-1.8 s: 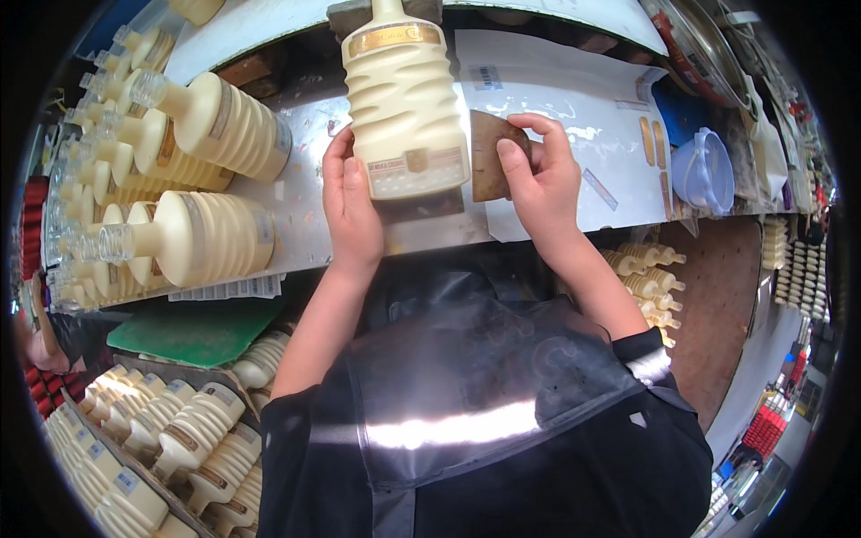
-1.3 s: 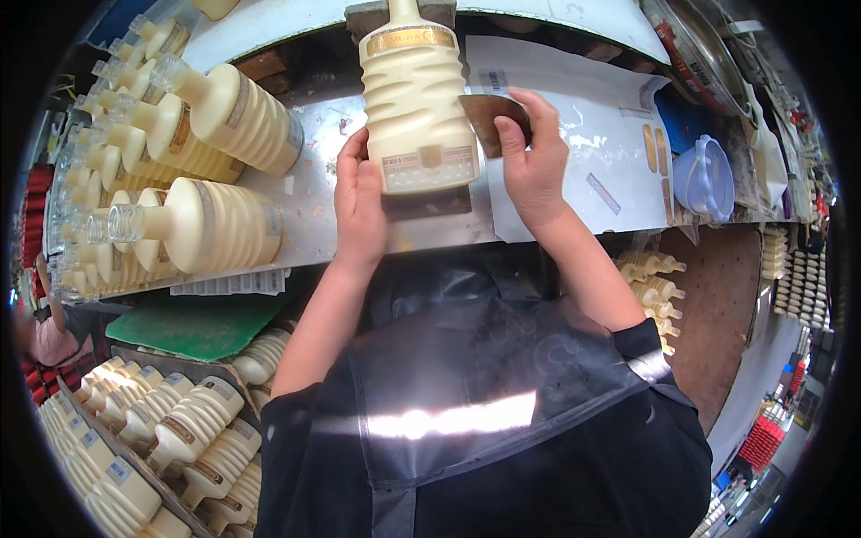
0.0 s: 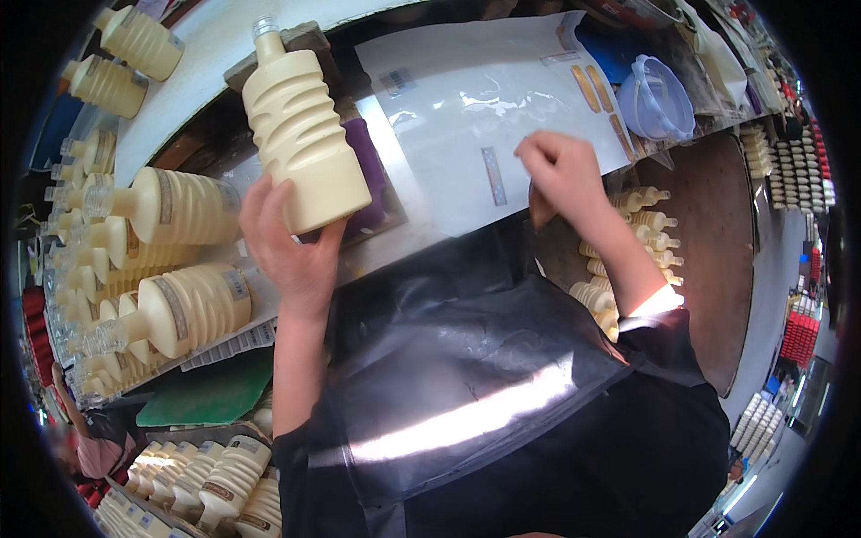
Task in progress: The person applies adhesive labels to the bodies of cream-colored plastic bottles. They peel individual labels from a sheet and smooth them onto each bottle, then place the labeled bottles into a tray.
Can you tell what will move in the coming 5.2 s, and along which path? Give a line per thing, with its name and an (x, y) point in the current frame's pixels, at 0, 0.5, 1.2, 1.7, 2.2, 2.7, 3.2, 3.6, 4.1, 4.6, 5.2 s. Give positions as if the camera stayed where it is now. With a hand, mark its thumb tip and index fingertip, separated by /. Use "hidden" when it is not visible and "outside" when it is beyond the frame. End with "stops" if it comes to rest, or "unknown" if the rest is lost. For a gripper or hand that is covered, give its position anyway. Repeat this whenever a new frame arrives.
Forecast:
brown scraper: (540, 206) (526, 186) (507, 161) (458, 123) stops
left hand: (340, 204)/(289, 176) (343, 210)/(324, 174) (334, 234)/(296, 208) (293, 280)/(280, 262) (303, 328)/(286, 322) (268, 320)/(275, 314) (281, 333)/(273, 325) (277, 349)/(274, 331) (281, 351)/(276, 330) (287, 337)/(278, 328) (287, 339)/(284, 328)
right hand: (528, 151)/(518, 149) (511, 223)/(502, 204) (500, 126)/(497, 120) (472, 112)/(458, 102) (466, 82)/(450, 52) (332, 325)/(294, 348) (303, 353)/(276, 359) (292, 350)/(280, 348) (280, 338)/(267, 344) (299, 313)/(297, 313) (269, 333)/(275, 325)

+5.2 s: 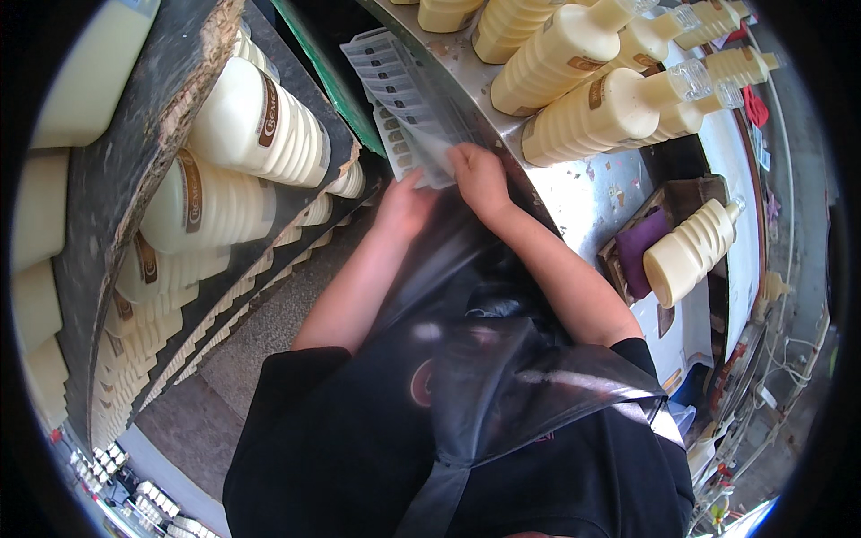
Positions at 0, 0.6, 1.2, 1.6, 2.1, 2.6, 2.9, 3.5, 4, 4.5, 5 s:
narrow barcode label sheet: (401, 105) (403, 74) (547, 30) outside hidden outside outside hidden hidden hidden hidden
large sheet of strip labels: (408, 114) (410, 84) (566, 56) outside hidden hidden outside hidden hidden hidden hidden
large sheet of gold labels: hidden (427, 113) (427, 113) (427, 113) (427, 113) (427, 113) (427, 113) (427, 113) (407, 108) stops
left hand: (418, 166)/(422, 156) (421, 172)/(419, 165) (415, 172)/(414, 168) (412, 168)/(411, 166) (413, 169)/(411, 166) (413, 173)/(411, 169) (417, 169)/(413, 163) (410, 163)/(415, 161) (412, 164)/(416, 160) (404, 162)/(415, 156) (393, 157)/(416, 147)
right hand: (450, 153)/(453, 157) (481, 143)/(478, 133) unknown

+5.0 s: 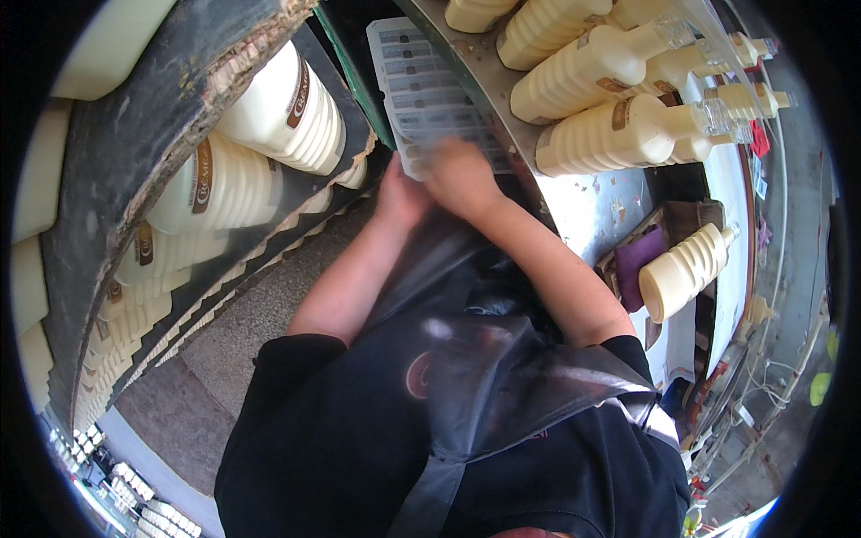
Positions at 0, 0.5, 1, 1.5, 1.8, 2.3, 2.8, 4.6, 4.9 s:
large sheet of gold labels: (430, 101) (423, 95) (416, 79) (428, 115) (599, 82) (651, 144) (674, 149) (116, 317) (257, 354)
narrow barcode label sheet: hidden hidden hidden hidden hidden (666, 170) (698, 183) hidden hidden
left hand: (399, 150)/(422, 143) (398, 148)/(429, 144) (426, 155)/(439, 151) unknown
right hand: (435, 169)/(437, 168) (432, 161)/(438, 162) (432, 150)/(434, 154) (470, 123)/(471, 117) (804, 203)/(805, 193) unknown

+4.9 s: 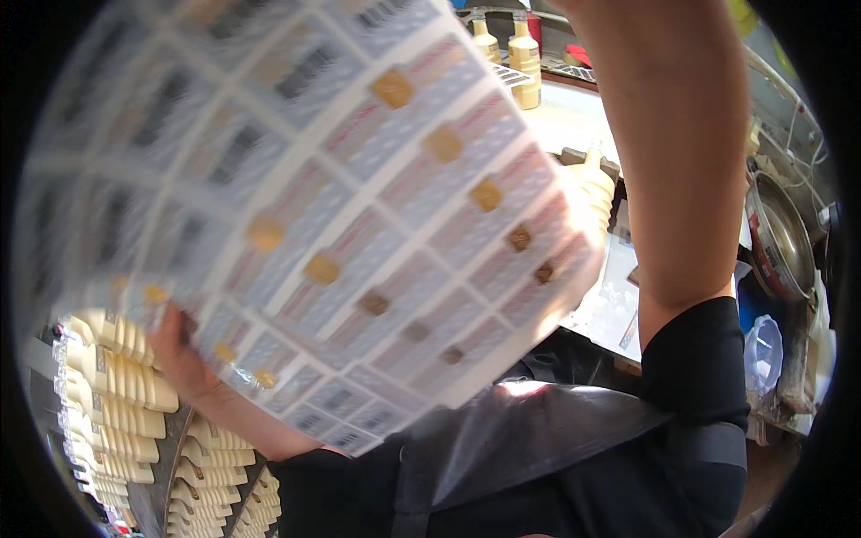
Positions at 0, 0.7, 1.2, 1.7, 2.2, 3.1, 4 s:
narrow barcode label sheet: (403, 107) (403, 107) (403, 107) (403, 107) (403, 107) (403, 107) (331, 240)
large sheet of gold labels: (269, 356) (475, 270) (438, 262) (419, 255) (377, 134) (415, 89) (415, 89)
narrow barcode label sheet: hidden (571, 192) (599, 161) (593, 136) (646, 140) (587, 96) (425, 154)
left hand: (169, 309)/(166, 302) (375, 239)/(383, 221) (334, 268)/(341, 251) (302, 284)/(311, 275) (268, 171)/(278, 155) (287, 111)/(243, 119) (330, 275)/(307, 229)

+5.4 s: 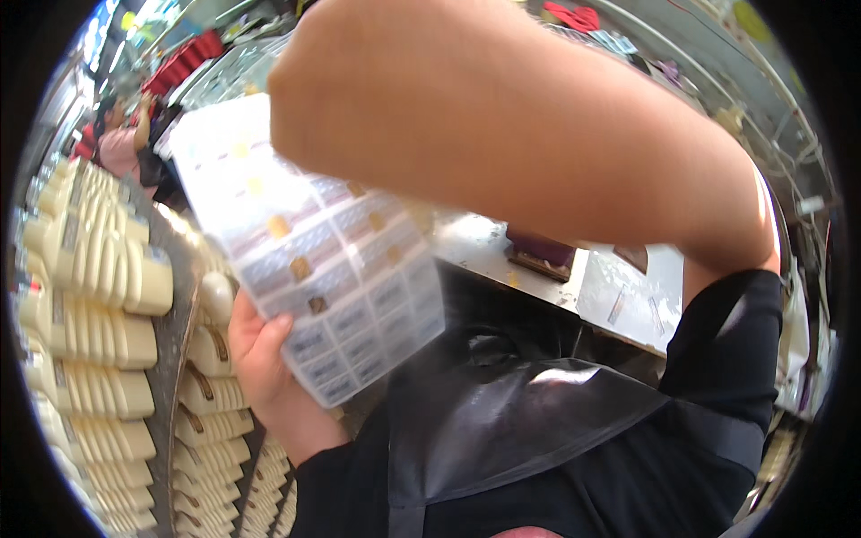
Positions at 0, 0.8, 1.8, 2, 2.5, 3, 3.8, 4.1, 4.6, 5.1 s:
narrow barcode label sheet: (316, 256) (609, 233) (589, 235) (584, 241) (583, 246) (581, 244) (606, 205) (530, 89) (374, 23) (373, 61)
narrow barcode label sheet: hidden (691, 108) (593, 243) (587, 238) (593, 238) (591, 241) (616, 200) (536, 80) (379, 18) (375, 58)
left hand: (282, 324)/(267, 267) (551, 226)/(564, 189) (542, 221)/(535, 203) (550, 246)/(549, 216) (557, 249)/(554, 195) (551, 225)/(553, 180) (551, 227)/(555, 163) (476, 100)/(444, 34) (324, 26)/(304, 7) (292, 66)/(273, 58)
right hand: (395, 97)/(393, 77) (625, 66)/(627, 72) (512, 319)/(514, 321) (516, 348)/(521, 344) (545, 359)/(550, 346) (615, 318)/(629, 280) (676, 269)/(675, 241) (679, 216)/(664, 180) (533, 22)/(528, 7) (469, 39)/(469, 27)

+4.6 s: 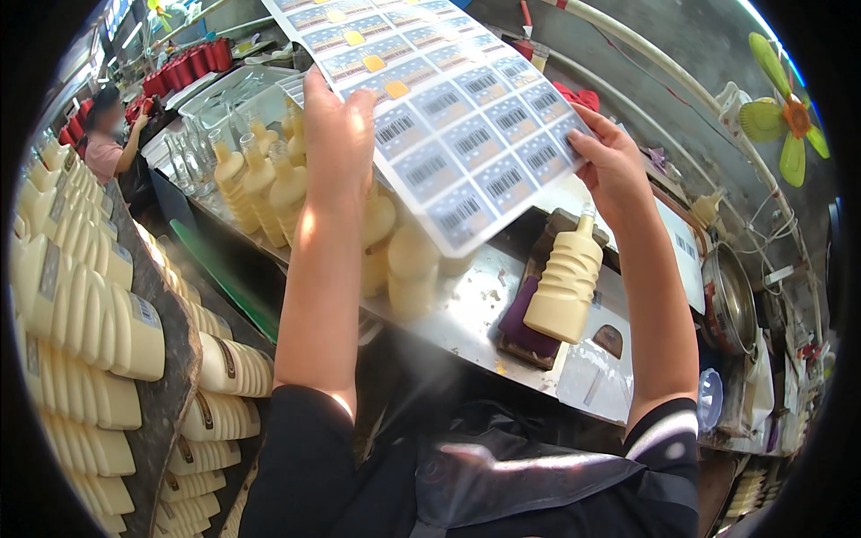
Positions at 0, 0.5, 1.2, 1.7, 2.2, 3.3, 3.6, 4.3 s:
narrow barcode label sheet: (424, 101) (395, 130) (441, 131) stops
narrow barcode label sheet: (430, 97) (398, 127) (443, 128) stops
sheet of dark brown labels: (338, 311) (338, 311) (338, 311) (338, 311) (316, 304) (308, 314) (311, 321) (309, 325)
left hand: (369, 87)/(348, 56) (325, 124)/(302, 106) (354, 340)/(346, 341) (354, 329)/(358, 326) (340, 333)/(350, 326) (350, 351)/(357, 349) (344, 362)/(351, 357) (344, 370)/(341, 357)
right hand: (570, 130)/(564, 108) (493, 125)/(493, 111) (428, 352)/(402, 343) (379, 359)/(368, 344) (374, 339)/(372, 340) (370, 357)/(366, 354) (388, 341)/(379, 318) (384, 343)/(379, 332)

